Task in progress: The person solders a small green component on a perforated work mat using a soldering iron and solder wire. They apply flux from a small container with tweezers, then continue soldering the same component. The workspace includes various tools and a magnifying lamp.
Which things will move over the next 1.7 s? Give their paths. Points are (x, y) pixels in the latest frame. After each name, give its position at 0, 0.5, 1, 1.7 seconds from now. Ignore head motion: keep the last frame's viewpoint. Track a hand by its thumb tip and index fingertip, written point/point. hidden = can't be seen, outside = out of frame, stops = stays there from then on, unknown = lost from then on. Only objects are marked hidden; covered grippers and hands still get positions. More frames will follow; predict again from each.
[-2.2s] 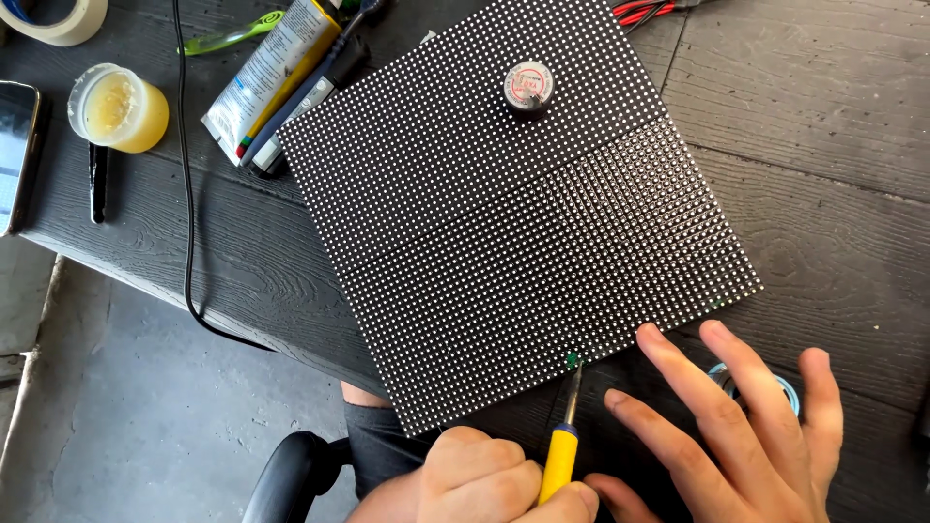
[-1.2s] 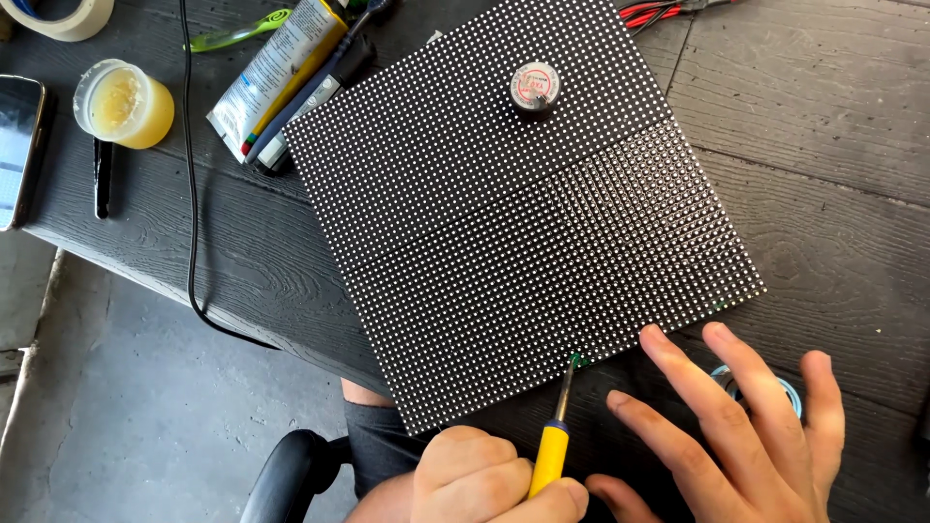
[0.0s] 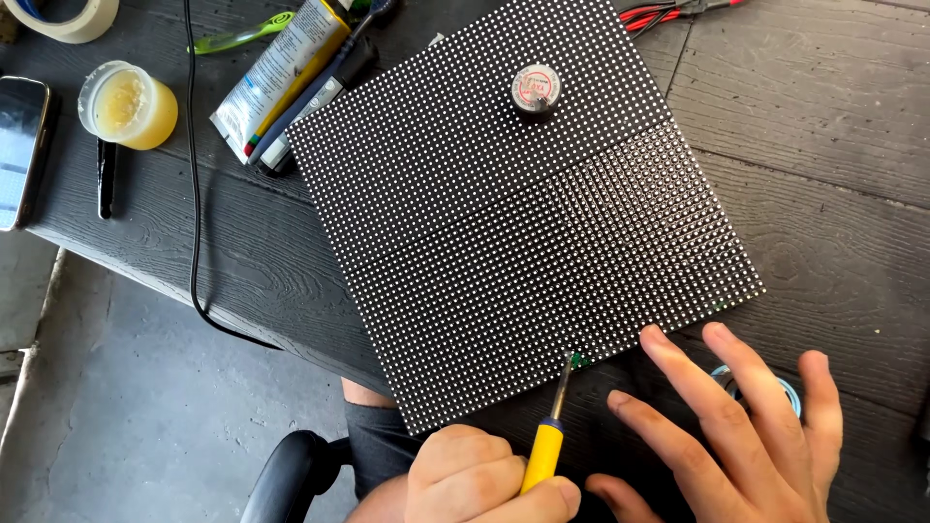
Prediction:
yellow and blue soldering iron: (545, 450) (518, 461) (530, 460) hidden
left hand: (556, 482)/(565, 485) outside/(530, 498) (483, 512)/outside unknown
right hand: (592, 472)/(620, 397) (612, 463)/(641, 405) (662, 490)/(680, 449) unknown

